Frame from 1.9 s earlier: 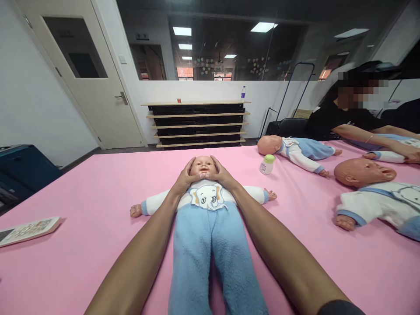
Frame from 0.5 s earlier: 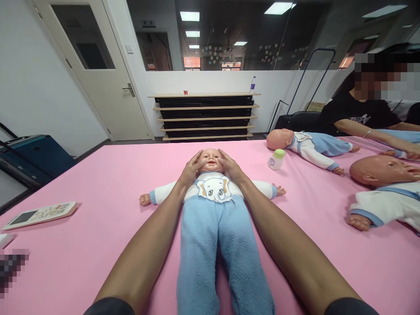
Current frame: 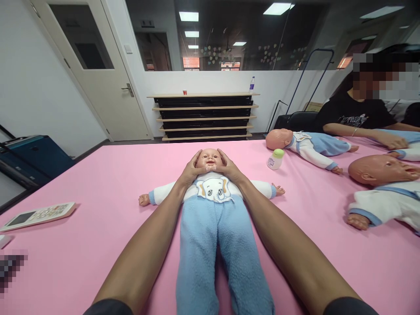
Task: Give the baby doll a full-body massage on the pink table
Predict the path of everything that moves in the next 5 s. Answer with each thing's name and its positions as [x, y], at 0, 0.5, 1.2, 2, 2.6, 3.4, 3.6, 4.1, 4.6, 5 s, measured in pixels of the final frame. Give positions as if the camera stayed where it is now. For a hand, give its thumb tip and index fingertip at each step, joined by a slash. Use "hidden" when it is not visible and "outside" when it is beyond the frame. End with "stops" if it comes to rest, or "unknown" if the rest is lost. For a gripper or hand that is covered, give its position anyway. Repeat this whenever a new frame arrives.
left hand: [209, 168]/[202, 150] [207, 164]/[202, 150] [203, 158]/[202, 150] [203, 158]/[202, 150] [206, 164]/[202, 150] [207, 164]/[202, 150] [204, 158]/[202, 150] [208, 166]/[202, 150] [209, 167]/[202, 150] [205, 160]/[202, 151]
right hand: [215, 168]/[220, 149] [215, 165]/[219, 149] [219, 158]/[219, 149] [221, 155]/[219, 149] [216, 165]/[219, 149] [215, 165]/[219, 149] [219, 157]/[219, 150] [215, 166]/[220, 149] [214, 166]/[219, 149] [216, 162]/[219, 150]

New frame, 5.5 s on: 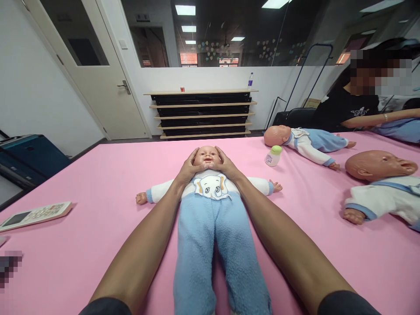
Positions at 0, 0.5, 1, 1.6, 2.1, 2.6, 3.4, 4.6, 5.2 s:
left hand: [207, 165]/[199, 148] [198, 155]/[198, 148] [206, 165]/[199, 148] [207, 166]/[199, 148] [200, 157]/[198, 148] [207, 165]/[199, 148] [208, 166]/[199, 148] [210, 200]/[202, 172] [214, 244]/[203, 204]
right hand: [212, 166]/[217, 147] [217, 155]/[217, 147] [212, 165]/[217, 147] [212, 166]/[218, 147] [218, 158]/[216, 147] [211, 166]/[218, 147] [212, 166]/[218, 147] [220, 187]/[221, 170] [221, 225]/[220, 196]

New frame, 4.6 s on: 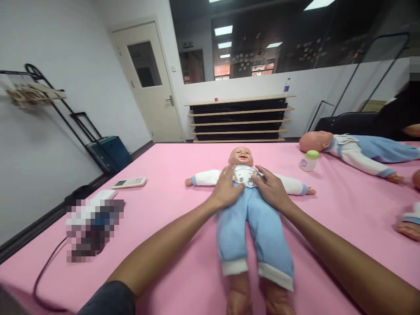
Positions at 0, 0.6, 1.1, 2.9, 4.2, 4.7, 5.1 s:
baby doll in blue and white elephant outfit: [247, 201] [247, 201] [247, 201] [241, 202] [236, 199] stops
left hand: [243, 184]/[237, 164] [245, 219]/[236, 190] [244, 200]/[240, 182] [197, 173]/[195, 169] stops
right hand: [251, 177]/[252, 165] [250, 209]/[250, 186] [250, 205]/[248, 184] [300, 187]/[303, 179] [274, 179]/[279, 176] [215, 262]/[221, 218] [200, 255]/[211, 211]

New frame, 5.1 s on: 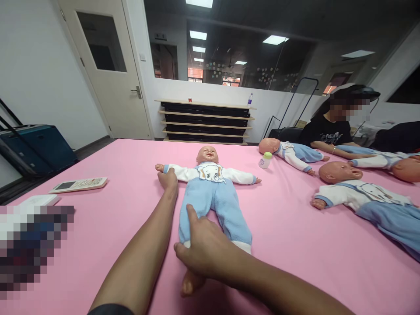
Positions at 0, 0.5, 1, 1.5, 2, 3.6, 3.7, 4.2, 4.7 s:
left hand: [173, 170]/[168, 169] [172, 170]/[169, 169] [173, 167]/[168, 168] [170, 167]/[166, 168] [188, 157]/[185, 151] [204, 160]/[209, 156] [208, 163]/[213, 159] [174, 163]/[169, 162] [179, 156]/[178, 150]
right hand: [183, 246]/[192, 205] [181, 239]/[191, 202] [248, 174]/[250, 179] [245, 173]/[251, 173] [226, 168]/[227, 154] [221, 176]/[214, 164] [219, 178]/[210, 167] [251, 169]/[254, 166] [239, 164]/[247, 156]

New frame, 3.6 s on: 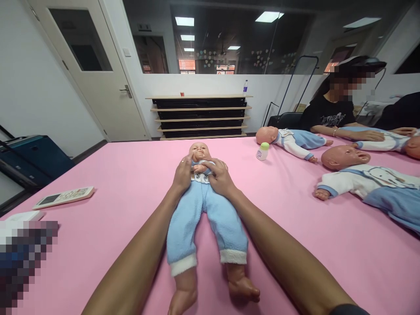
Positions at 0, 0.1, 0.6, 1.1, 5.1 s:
left hand: [192, 159]/[199, 153] [197, 161]/[203, 156] [163, 165]/[158, 164] [165, 157]/[165, 151] [170, 165]/[167, 163]
right hand: [213, 174]/[205, 162] [212, 177]/[201, 165] [246, 163]/[249, 159] [233, 160]/[240, 149] unknown

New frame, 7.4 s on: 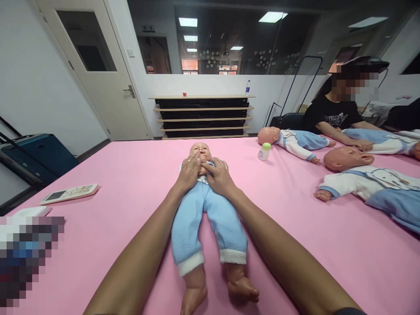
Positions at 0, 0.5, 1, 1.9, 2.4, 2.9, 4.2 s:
left hand: [199, 160]/[202, 153] [156, 162]/[153, 163] unknown
right hand: [210, 175]/[201, 164] [251, 163]/[252, 161] [238, 154]/[241, 147] [242, 156]/[245, 151] [248, 161]/[251, 159] [207, 172]/[202, 159] [246, 164]/[252, 160]

